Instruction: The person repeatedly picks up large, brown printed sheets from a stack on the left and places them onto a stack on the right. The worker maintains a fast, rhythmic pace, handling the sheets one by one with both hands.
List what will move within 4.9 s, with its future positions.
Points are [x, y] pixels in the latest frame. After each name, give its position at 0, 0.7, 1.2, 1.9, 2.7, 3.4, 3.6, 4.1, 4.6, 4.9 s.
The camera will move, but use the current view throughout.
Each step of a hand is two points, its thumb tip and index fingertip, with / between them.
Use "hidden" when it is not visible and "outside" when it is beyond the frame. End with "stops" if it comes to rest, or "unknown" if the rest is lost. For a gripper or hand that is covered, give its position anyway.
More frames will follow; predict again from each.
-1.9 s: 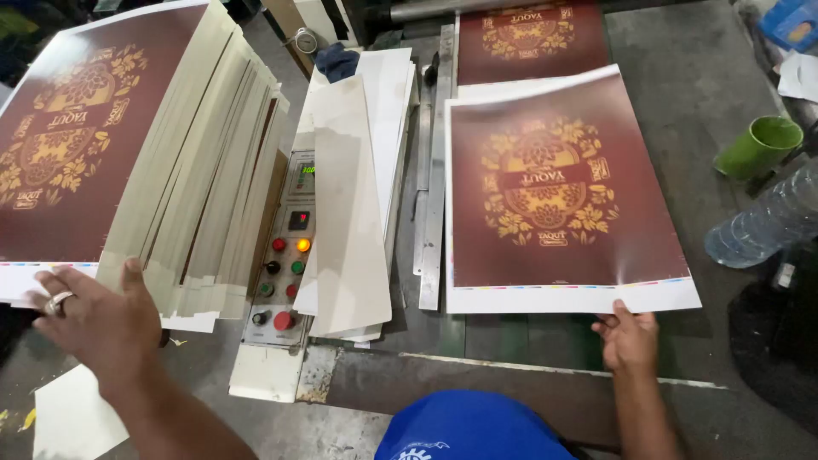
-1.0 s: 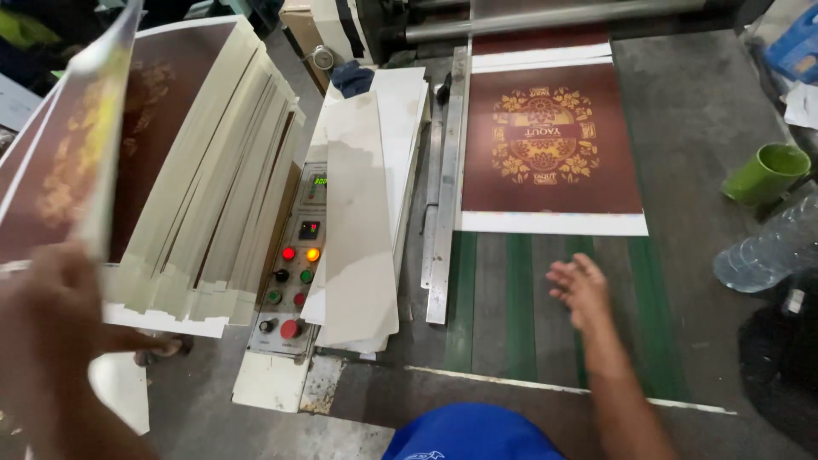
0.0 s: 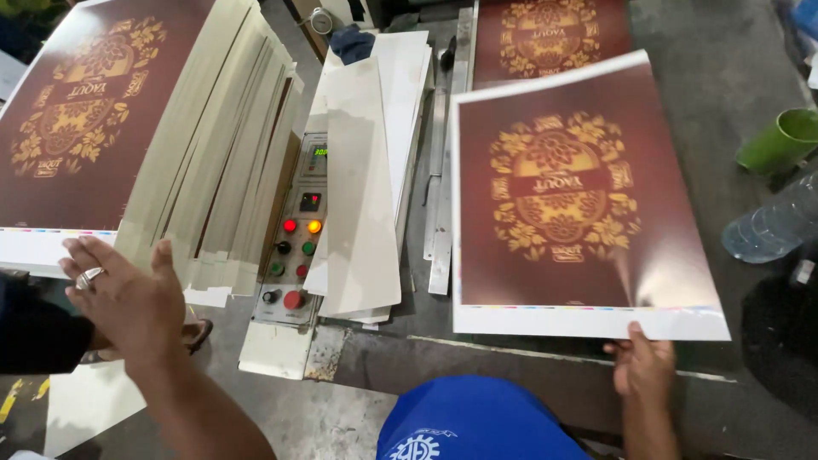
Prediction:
brown printed sheet: [565, 194] [556, 173] [569, 52] [569, 52] [569, 52] [569, 52] hidden hidden hidden hidden
brown printed sheet: [87, 105] [84, 101] [180, 188] [487, 197] [565, 204] [567, 50] stops
brown printed sheet: hidden hidden [8, 156] [8, 156] [94, 103] [259, 173] [366, 173] [528, 187] [599, 226] [594, 222]
left hand: [158, 244]/[63, 247] [76, 241]/[77, 248] [363, 246]/[356, 260] [167, 232]/[135, 219] [65, 241]/[64, 262] [414, 260]/[400, 282] [509, 279]/[487, 290] [208, 221]/[201, 223] [109, 260]/[80, 285] [64, 245]/[68, 268]
right hand: [631, 323]/[635, 315] [606, 265]/[609, 260] [493, 292]/[488, 272] [582, 318]/[585, 303] [619, 321]/[624, 312] [489, 314]/[481, 286] [466, 324]/[458, 301] [587, 329]/[588, 322] [653, 374]/[657, 365] [626, 367]/[629, 355]

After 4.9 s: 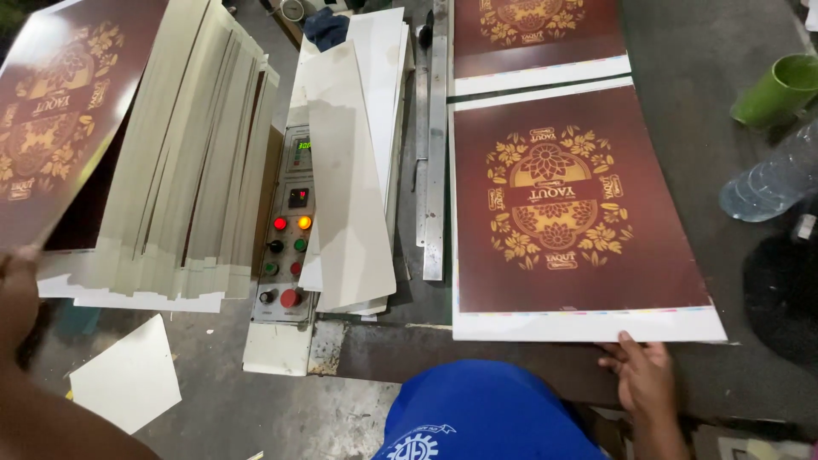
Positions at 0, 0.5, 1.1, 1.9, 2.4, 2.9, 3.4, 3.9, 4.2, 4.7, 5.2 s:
brown printed sheet: [560, 204] [479, 18] [479, 18] [479, 18] [479, 18] [479, 18] [479, 18] hidden hidden hidden hidden
brown printed sheet: [54, 112] [65, 167] [370, 157] [554, 212] [558, 205] [515, 43] stops
brown printed sheet: hidden outside outside outside [24, 135] [52, 189] [312, 206] [443, 224] [502, 231] [526, 226] [436, 189]
brown printed sheet: hidden hidden hidden hidden hidden outside outside outside outside [50, 118] [123, 159]
left hand: [45, 260]/[54, 282] [145, 241]/[147, 269] [510, 290]/[484, 270] [92, 277]/[75, 299] [53, 254]/[50, 276] [252, 250]/[250, 260] [507, 288]/[484, 294] [233, 247]/[206, 237] [164, 257]/[59, 262] [89, 264]/[96, 272] [286, 266]/[274, 267]
right hand: [624, 335]/[627, 322] [598, 280]/[603, 266] [501, 290]/[500, 299] [652, 344]/[655, 337] [646, 341]/[652, 329] [618, 277]/[622, 267] [471, 314]/[471, 294] [586, 302]/[588, 291] [663, 325]/[672, 309] [677, 334]/[683, 324] [640, 296]/[647, 287]

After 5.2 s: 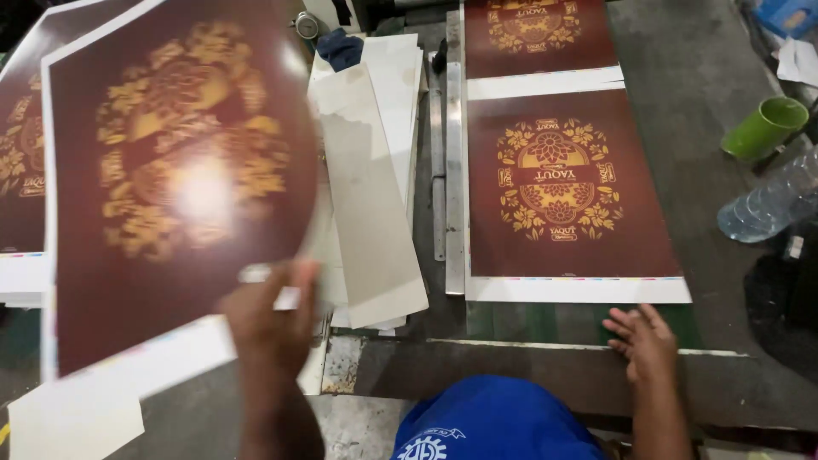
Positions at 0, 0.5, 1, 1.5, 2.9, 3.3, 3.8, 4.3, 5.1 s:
brown printed sheet: [185, 153] [396, 136] [530, 217] [575, 237] [502, 77] stops
brown printed sheet: [20, 147] [20, 147] [20, 147] [37, 157] [399, 178] [497, 219] [535, 229] [540, 209] [527, 60]
left hand: [313, 271]/[301, 273] [551, 311]/[527, 278] [146, 249]/[67, 250] [72, 250]/[61, 266] [544, 320]/[520, 283] [290, 291]/[286, 289] [279, 300]/[264, 309] [259, 304]/[247, 307] [123, 267]/[93, 274]
right hand: [633, 311]/[637, 302] [514, 305]/[521, 311] [626, 340]/[625, 333] [668, 370]/[673, 346] [502, 325]/[506, 299] [611, 326]/[620, 312] [656, 358]/[661, 340] [646, 348]/[654, 336] [622, 278]/[629, 267]

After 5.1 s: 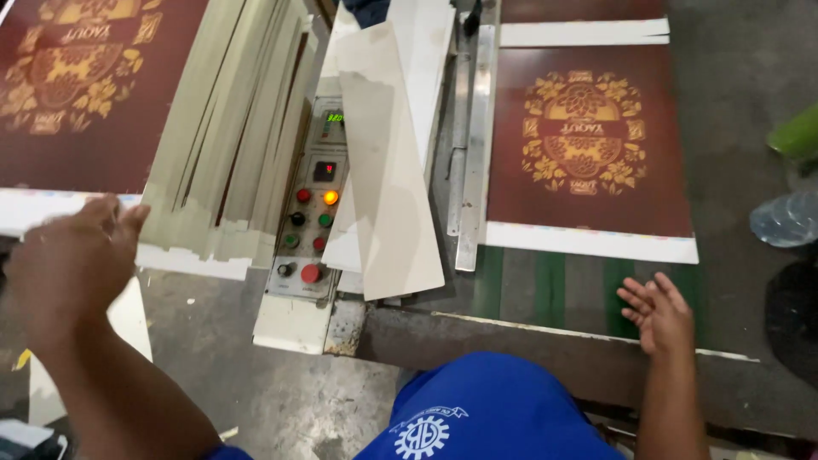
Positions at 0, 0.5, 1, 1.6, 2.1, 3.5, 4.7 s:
brown printed sheet: [70, 51] [200, 114] [428, 154] [604, 225] [596, 164] [636, 17] [636, 17]
brown printed sheet: hidden [90, 43] [90, 43] [90, 43] [95, 36] [600, 227] [599, 17]
brown printed sheet: hidden hidden hidden hidden [128, 135] [128, 135] [358, 130]
left hand: [140, 210]/[111, 214] [333, 215]/[336, 213] [482, 257]/[451, 231] [149, 200]/[93, 192] [62, 183]/[64, 205] [156, 207]/[88, 201] [535, 269]/[513, 274]
right hand: [650, 285]/[660, 275] [544, 285]/[540, 266] [544, 282]/[542, 273] [672, 362]/[681, 353] [654, 268]/[653, 263] [668, 378]/[676, 367] [495, 312]/[495, 278]

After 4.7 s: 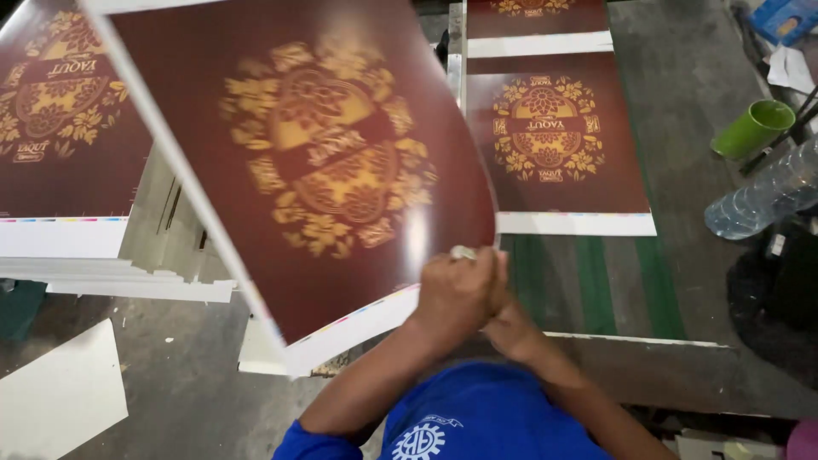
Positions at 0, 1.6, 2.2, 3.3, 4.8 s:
brown printed sheet: [326, 151] [551, 187] [518, 112] stops
brown printed sheet: [58, 89] [72, 98] [341, 129] [545, 215] [566, 67]
brown printed sheet: hidden [144, 81] [144, 81] [144, 81] [67, 87]
left hand: [504, 265]/[485, 272] [66, 224]/[72, 257] [510, 258]/[493, 269] [274, 288]/[264, 291] [77, 215]/[78, 240]
right hand: [475, 315]/[472, 282] [623, 305]/[627, 296] [467, 323]/[463, 300] [654, 363]/[658, 350] [577, 286]/[576, 271]

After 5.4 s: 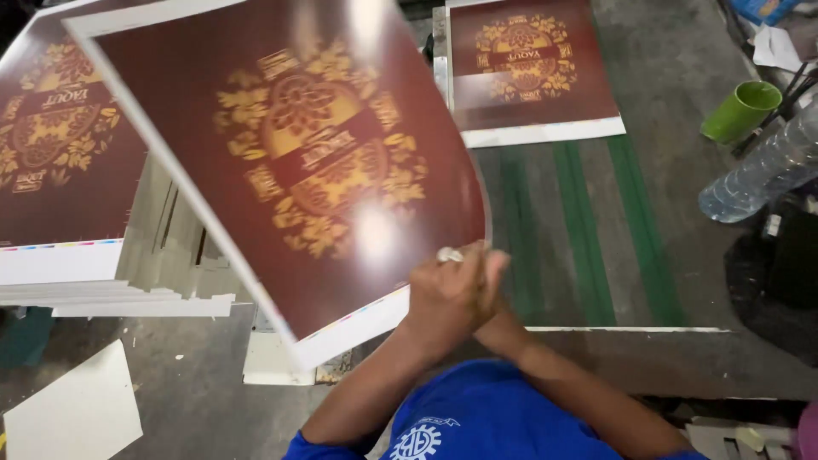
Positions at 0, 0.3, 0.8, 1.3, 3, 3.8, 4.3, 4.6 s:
brown printed sheet: [320, 153] [459, 149] [551, 190] [536, 131] [527, 29] hidden hidden hidden
brown printed sheet: [54, 118] [54, 118] [54, 118] [39, 110] [546, 167] [533, 76] stops
brown printed sheet: hidden hidden hidden [94, 174] [65, 103] [92, 120] [429, 148] [542, 166]
brown printed sheet: hidden hidden hidden hidden hidden [161, 86] [113, 138] [100, 150]
left hand: [500, 265]/[480, 252] [280, 221]/[268, 202] [115, 259]/[72, 256] [18, 251]/[22, 259] [99, 253]/[79, 258] [156, 221]/[127, 218] [440, 302]/[422, 251] [276, 304]/[198, 244]
right hand: [452, 304]/[452, 271] [557, 282]/[556, 278] [618, 295]/[620, 289] [591, 213]/[586, 210] [615, 269]/[620, 261] [528, 254]/[526, 235] [546, 276]/[543, 267] [626, 299]/[630, 295]

